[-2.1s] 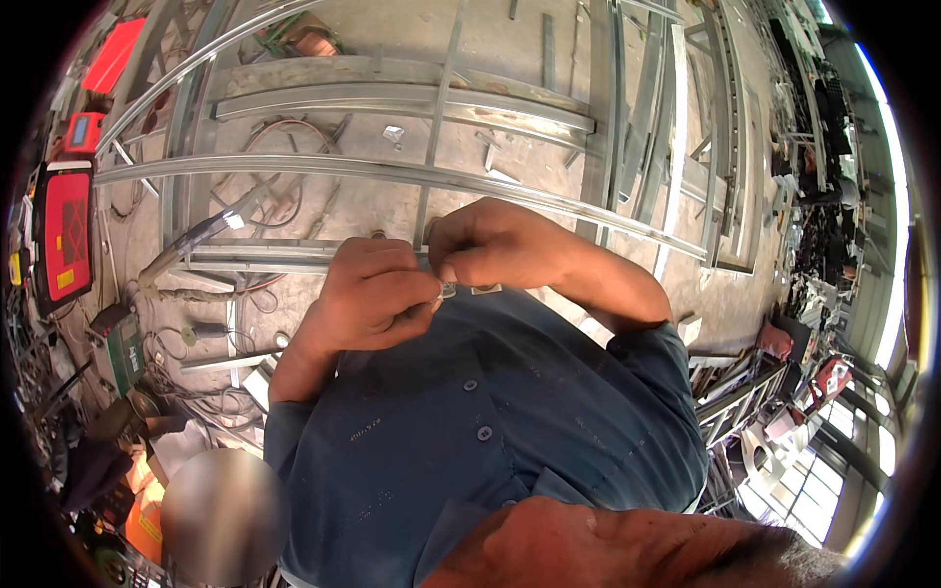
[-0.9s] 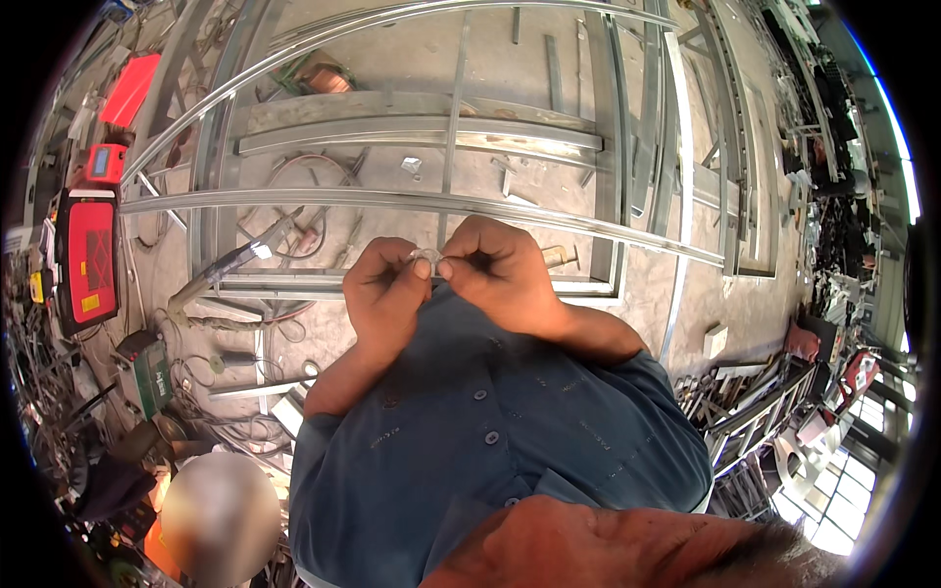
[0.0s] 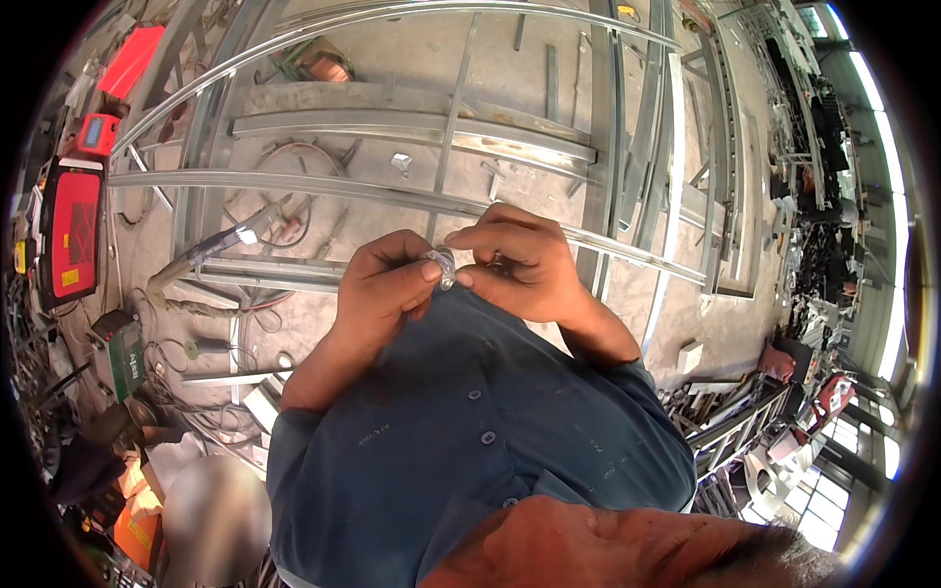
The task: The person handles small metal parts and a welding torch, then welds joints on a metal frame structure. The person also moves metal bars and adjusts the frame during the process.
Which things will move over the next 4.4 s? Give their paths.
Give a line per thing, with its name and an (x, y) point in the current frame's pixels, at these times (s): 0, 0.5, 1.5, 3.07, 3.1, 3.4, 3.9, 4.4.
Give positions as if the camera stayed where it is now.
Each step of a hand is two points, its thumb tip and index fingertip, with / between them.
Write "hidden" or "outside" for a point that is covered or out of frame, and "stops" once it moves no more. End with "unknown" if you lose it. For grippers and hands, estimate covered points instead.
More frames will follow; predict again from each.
small square metal lens holder: (500, 265) (495, 275) (505, 249) (471, 258) (471, 259) (469, 256) (463, 251) (459, 264)
small clear round lens: (443, 266) (444, 271) (446, 260) (463, 220) (462, 220) (461, 222) (470, 229) (458, 257)
left hand: (433, 261)/(433, 269) (437, 268)/(437, 276) (450, 281)/(433, 260) (465, 262)/(454, 257) (468, 262)/(457, 257) (458, 257)/(454, 259) (451, 253)/(451, 262) (444, 262)/(447, 267)
right hand: (461, 276)/(452, 242) (455, 288)/(446, 256) (461, 266)/(468, 238) (462, 229)/(458, 210) (459, 229)/(455, 211) (464, 228)/(455, 213) (477, 240)/(463, 222) (468, 279)/(461, 253)

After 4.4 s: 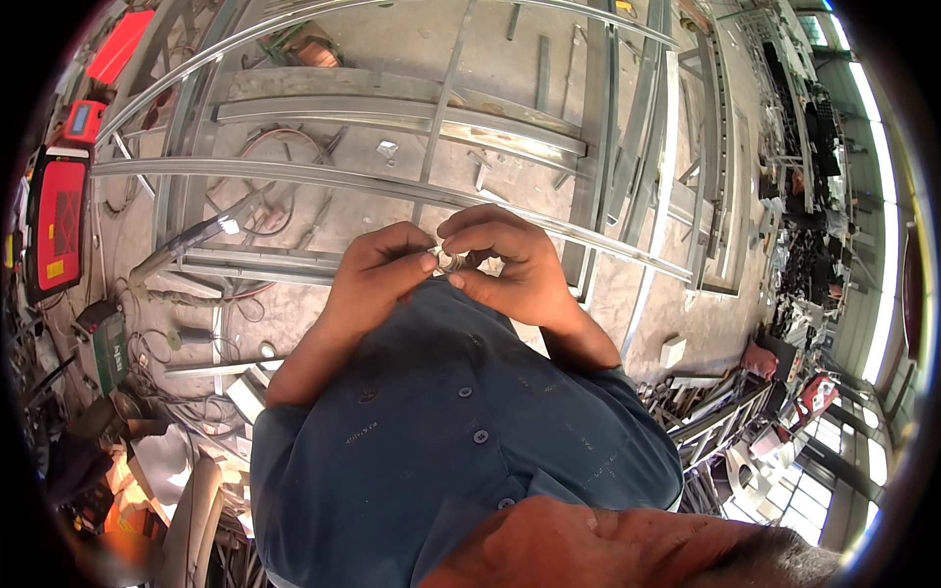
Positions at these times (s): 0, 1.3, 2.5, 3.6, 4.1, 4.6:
small square metal lens holder: (445, 260) (446, 261) (444, 260) (443, 241) (461, 241) (466, 236)
small white retaining ring: hidden hidden hidden (338, 240) (358, 260) hidden
left hand: (430, 258)/(433, 263) (422, 253)/(431, 258) (421, 255)/(419, 264) (352, 250)/(359, 211) (367, 270)/(381, 230) (372, 277)/(376, 255)
right hand: (454, 276)/(448, 249) (447, 296)/(444, 237) (443, 296)/(443, 236) (442, 278)/(443, 215) (461, 271)/(464, 217) (466, 265)/(472, 214)

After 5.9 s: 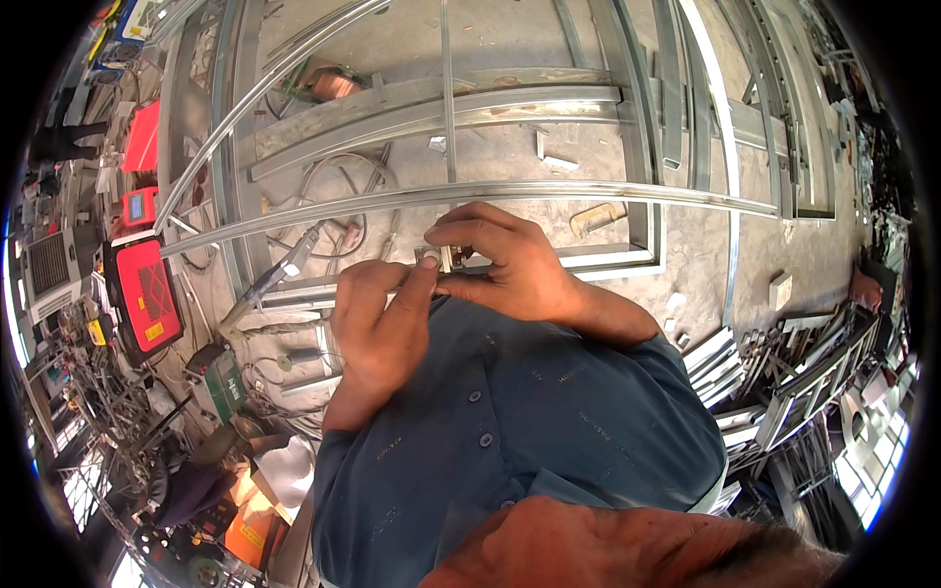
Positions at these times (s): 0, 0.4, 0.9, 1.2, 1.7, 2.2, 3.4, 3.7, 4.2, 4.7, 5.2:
left hand: (422, 282)/(430, 259) (426, 285)/(421, 256) (428, 283)/(422, 252) (429, 282)/(420, 250) (433, 286)/(422, 261) (429, 288)/(423, 263) (428, 279)/(418, 262) (428, 278)/(421, 261) (427, 275)/(413, 266) (443, 297)/(426, 233) (447, 291)/(419, 237)
right hand: (443, 291)/(431, 238) (443, 290)/(432, 238) (449, 292)/(431, 239) (447, 297)/(432, 238) (448, 298)/(433, 240) (448, 299)/(433, 243) (450, 296)/(432, 257) (449, 290)/(429, 249) (442, 284)/(422, 233) (445, 271)/(425, 202) (443, 264)/(422, 194)

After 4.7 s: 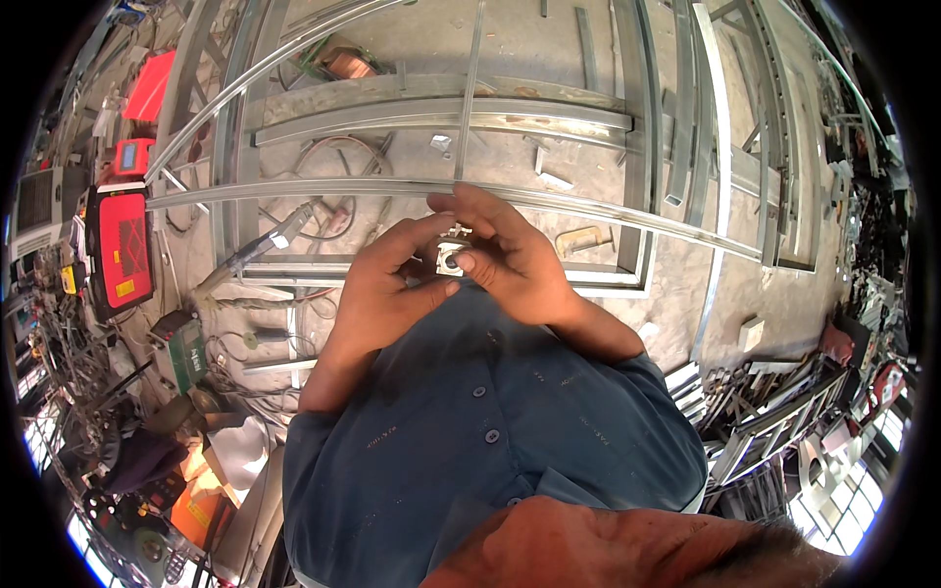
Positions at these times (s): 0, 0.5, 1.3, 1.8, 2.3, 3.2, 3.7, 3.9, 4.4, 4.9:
small square metal lens holder: (451, 256) (453, 256) (435, 273) (422, 256) (408, 258) (405, 272) (404, 280) (404, 281) (405, 281) (402, 292)
left hand: (451, 285)/(448, 219) (457, 280)/(440, 221) (453, 306)/(441, 233) (446, 279)/(403, 224) (433, 264)/(389, 230) (437, 277)/(387, 245) (438, 290)/(384, 249) (438, 291)/(383, 254) (427, 288)/(377, 254) (430, 289)/(383, 269)
right hand: (460, 260)/(454, 188) (461, 252)/(452, 180) (448, 272)/(419, 171) (445, 267)/(443, 225) (434, 272)/(433, 245) (442, 282)/(431, 253) (447, 290)/(427, 263) (446, 292)/(429, 263) (439, 299)/(429, 261) (441, 303)/(424, 274)

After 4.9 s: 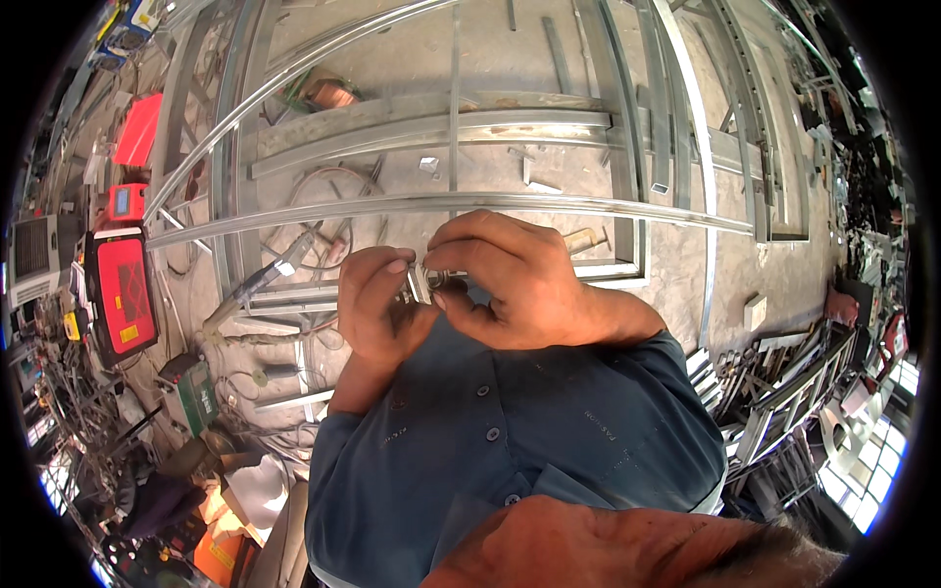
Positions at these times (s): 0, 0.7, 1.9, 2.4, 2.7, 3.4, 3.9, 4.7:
silver laser welding torch: (275, 268) (275, 268) (275, 268) (275, 268) (275, 268) (275, 268) (312, 246) (307, 338)
small square metal lens holder: (421, 282) (475, 268) (228, 263) (296, 351) (277, 357) (314, 272) (355, 295) (274, 336)
left hand: (445, 281)/(402, 259) (480, 262)/(454, 247) (243, 285)/(200, 263) (305, 355)/(288, 351) (289, 346)/(269, 341) (283, 287)/(271, 260) (300, 271)/(301, 255) (261, 358)/(252, 323)
right hand: (458, 289)/(442, 258) (493, 300)/(492, 241) (395, 254)/(391, 212) (332, 264)/(333, 266) (313, 271)/(318, 274) (308, 275)/(308, 277) (345, 305)/(365, 290) (273, 353)/(284, 333)

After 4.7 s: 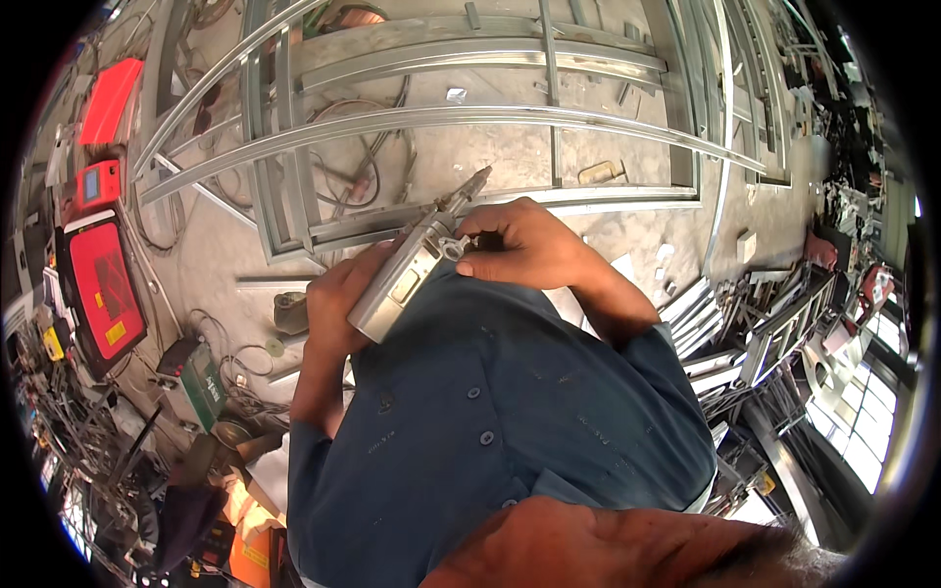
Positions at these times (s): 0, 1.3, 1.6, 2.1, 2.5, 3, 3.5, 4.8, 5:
silver laser welding torch: (412, 268) (399, 290) (397, 287) (398, 290) (399, 299) (414, 320) (427, 309) (414, 308) (413, 305)
small square metal lens holder: (454, 247) (431, 260) (428, 257) (432, 268) (430, 276) hidden hidden hidden hidden
left hand: (396, 291)/(386, 243) (387, 309)/(377, 264) (385, 305)/(374, 261) (389, 306)/(379, 262) (393, 314)/(381, 269) (408, 332)/(399, 291) (416, 328)/(403, 288) (401, 331)/(387, 293) (400, 328)/(385, 292)
right hand: (465, 269)/(463, 243) (435, 286)/(438, 245) (434, 283)/(437, 241) (452, 284)/(428, 259) (452, 288)/(424, 264) (467, 306)/(429, 283) (468, 284)/(460, 270) (439, 287)/(449, 265) (428, 286)/(439, 269)

